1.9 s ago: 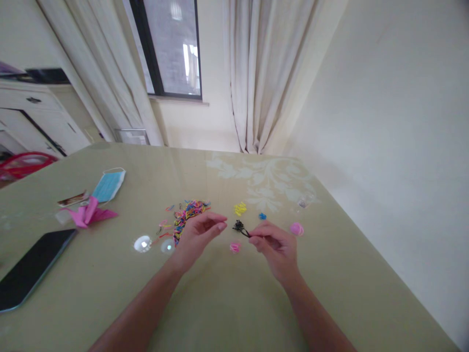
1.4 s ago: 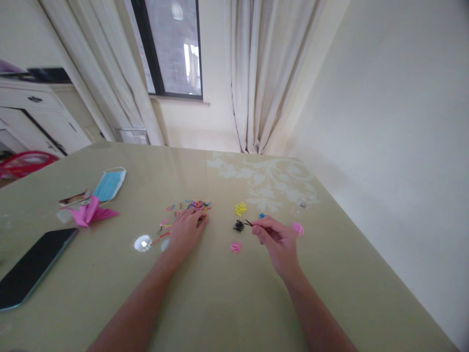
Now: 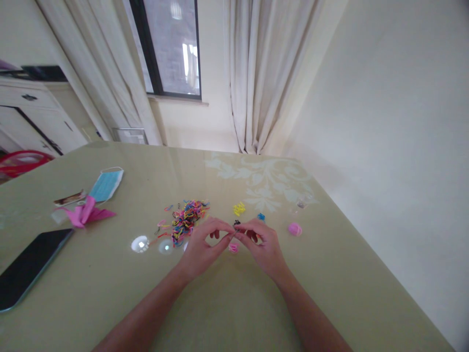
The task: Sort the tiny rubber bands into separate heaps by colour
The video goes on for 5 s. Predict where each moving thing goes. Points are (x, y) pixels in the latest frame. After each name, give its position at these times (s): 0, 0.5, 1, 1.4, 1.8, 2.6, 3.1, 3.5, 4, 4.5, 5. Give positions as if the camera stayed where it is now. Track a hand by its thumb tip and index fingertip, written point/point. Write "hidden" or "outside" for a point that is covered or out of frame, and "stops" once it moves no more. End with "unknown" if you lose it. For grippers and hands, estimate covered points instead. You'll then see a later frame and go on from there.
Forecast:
yellow rubber band: hidden hidden hidden hidden hidden hidden (234, 232) (236, 234) (244, 226) (240, 207) hidden
left hand: (230, 233)/(233, 233) (231, 232)/(231, 231) (232, 234)/(231, 232) (233, 235)/(233, 233) (205, 220)/(206, 217) (212, 216)/(214, 219) (230, 233)/(232, 235) (230, 233)/(232, 236) (204, 214)/(204, 210) (204, 213)/(206, 213) (207, 209)/(209, 210)
right hand: (236, 232)/(235, 229) (239, 233)/(236, 233) (240, 234)/(237, 233) (241, 235)/(238, 234) (243, 233)/(239, 234) (239, 234)/(236, 232) (240, 235)/(238, 234) (241, 233)/(240, 235) (250, 227)/(249, 229) (242, 203)/(241, 207) (245, 214)/(241, 213)

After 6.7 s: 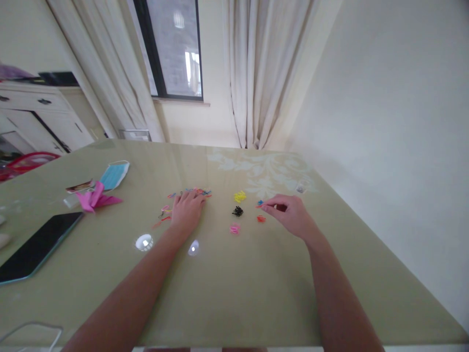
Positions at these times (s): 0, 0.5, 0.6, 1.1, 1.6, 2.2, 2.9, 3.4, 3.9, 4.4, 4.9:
red rubber band: (259, 206) (261, 217) (263, 217) hidden hidden hidden hidden hidden hidden hidden hidden
pink rubber band: hidden hidden hidden hidden (220, 199) (237, 213) (257, 215) (237, 222) hidden hidden hidden
pink rubber band: hidden hidden hidden hidden hidden hidden hidden hidden hidden (236, 207) (239, 224)
left hand: (202, 201)/(203, 202) (200, 197)/(202, 198) (200, 196)/(202, 196) (201, 197)/(204, 196) (223, 200)/(219, 196) (238, 215)/(236, 213) (206, 203)/(206, 203) (202, 197)/(205, 199) (204, 196)/(204, 197) (235, 212)/(235, 208) (213, 202)/(216, 201)
right hand: (263, 207)/(261, 209) (266, 215)/(263, 217) (267, 216)/(264, 217) (264, 205)/(262, 208) (243, 209)/(242, 204) (239, 221)/(237, 213) (259, 216)/(253, 215) (241, 219)/(237, 222) (241, 219)/(237, 223) (236, 212)/(234, 211) (242, 216)/(238, 224)

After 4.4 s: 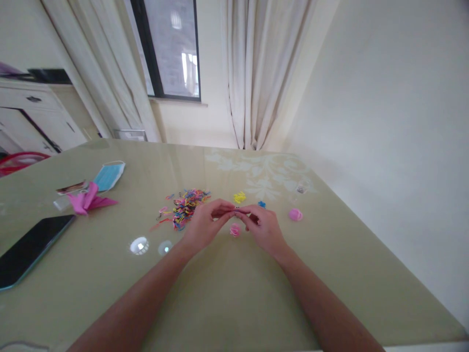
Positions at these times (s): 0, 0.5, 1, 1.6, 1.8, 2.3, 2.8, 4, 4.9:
pink rubber band: (236, 209) (240, 226) (238, 225) (235, 226) hidden hidden hidden hidden hidden
blue rubber band: hidden hidden hidden (214, 202) (218, 203) (237, 215) (246, 225) (262, 204) hidden
yellow rubber band: hidden hidden hidden hidden hidden hidden hidden (214, 195) (234, 199)
left hand: (236, 214)/(235, 210) (213, 204)/(216, 203) (209, 203)/(212, 206) (212, 204)/(215, 204) (217, 204)/(220, 205) (235, 216)/(237, 215) (206, 209)/(207, 207) (212, 194)/(211, 195) (231, 198)/(232, 198)
right hand: (236, 214)/(234, 213) (243, 218)/(239, 226) (243, 222)/(237, 234) (237, 223)/(234, 225) (237, 225)/(232, 227) (239, 216)/(236, 218) (253, 221)/(249, 234) (266, 202)/(262, 204) (266, 197)/(262, 201)

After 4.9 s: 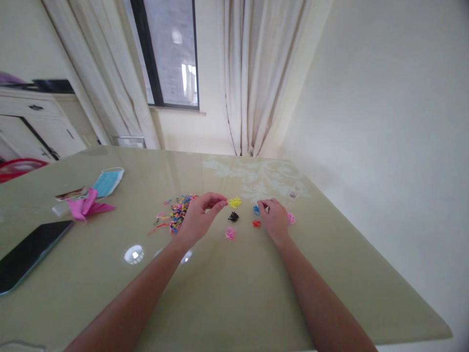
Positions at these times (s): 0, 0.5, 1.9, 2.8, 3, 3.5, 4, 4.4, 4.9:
black rubber band: hidden hidden (210, 203) (231, 215) (240, 212) (234, 215) hidden hidden hidden
pink rubber band: hidden hidden (210, 201) (228, 215) (217, 205) (219, 210) (225, 217) (227, 228) hidden
left hand: (226, 202)/(227, 202) (228, 196)/(230, 195) (208, 202)/(207, 199) (230, 216)/(228, 214) (221, 207)/(217, 205) (221, 207)/(220, 207) (226, 216)/(226, 219) (224, 222)/(228, 226) (197, 201)/(198, 204)
right hand: (260, 201)/(257, 205) (258, 202)/(254, 205) (246, 208)/(243, 212) (235, 218)/(231, 219) (244, 215)/(241, 214) (239, 214)/(236, 215) (242, 210)/(237, 211) stops

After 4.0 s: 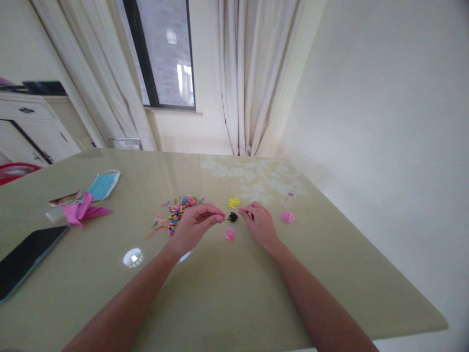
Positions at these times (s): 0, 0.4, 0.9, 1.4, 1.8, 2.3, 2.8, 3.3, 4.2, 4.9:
pink rubber band: (224, 218) (227, 229) hidden hidden hidden hidden hidden hidden hidden hidden
red rubber band: hidden hidden hidden hidden hidden (221, 209) (239, 225) (250, 207) hidden hidden
red rubber band: hidden hidden hidden hidden hidden hidden hidden hidden (208, 205) (230, 221)
red rubber band: hidden hidden hidden hidden hidden hidden hidden hidden (208, 206) (229, 221)
left hand: (226, 217)/(225, 219) (223, 223)/(227, 227) (196, 203)/(197, 205) (191, 198)/(194, 197) (193, 198)/(195, 199) (218, 207)/(218, 207) (216, 212)/(220, 213) (206, 216)/(206, 218) (208, 208)/(208, 207) (231, 222)/(232, 221)
right hand: (241, 210)/(236, 211) (242, 209)/(238, 210) (240, 210)/(236, 212) (240, 211)/(236, 213) (239, 212)/(235, 215) (230, 219)/(231, 212) (243, 226)/(234, 226) (253, 209)/(250, 210) (255, 213)/(253, 212) (229, 221)/(229, 224)

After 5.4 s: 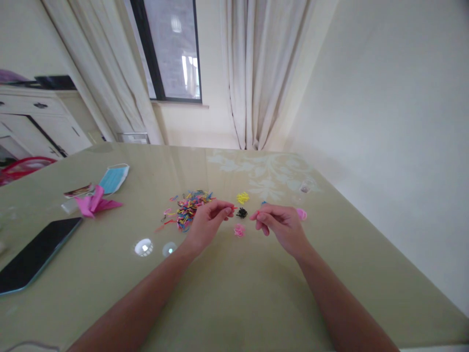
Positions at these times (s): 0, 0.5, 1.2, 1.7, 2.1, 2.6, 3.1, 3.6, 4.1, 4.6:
red rubber band: (256, 214) (266, 217) hidden hidden hidden hidden hidden hidden hidden hidden
red rubber band: (234, 208) (236, 211) (242, 219) (253, 222) (265, 215) hidden hidden hidden hidden hidden
yellow rubber band: hidden hidden hidden hidden hidden hidden hidden hidden (224, 201) (244, 218)
left hand: (233, 209)/(234, 208) (235, 211)/(235, 212) (242, 218)/(243, 219) (217, 197)/(219, 201) (209, 202)/(209, 206) (208, 202)/(208, 206) (206, 207)/(206, 205) (204, 201)/(206, 202) (227, 204)/(222, 203) (242, 222)/(242, 214)
right hand: (257, 212)/(251, 220) (269, 212)/(267, 217) (241, 222)/(241, 221) (254, 220)/(251, 227) (267, 211)/(265, 216) (274, 217)/(273, 220) (269, 221)/(268, 223) (261, 216)/(260, 219) (240, 219)/(241, 215) (245, 222)/(240, 224)

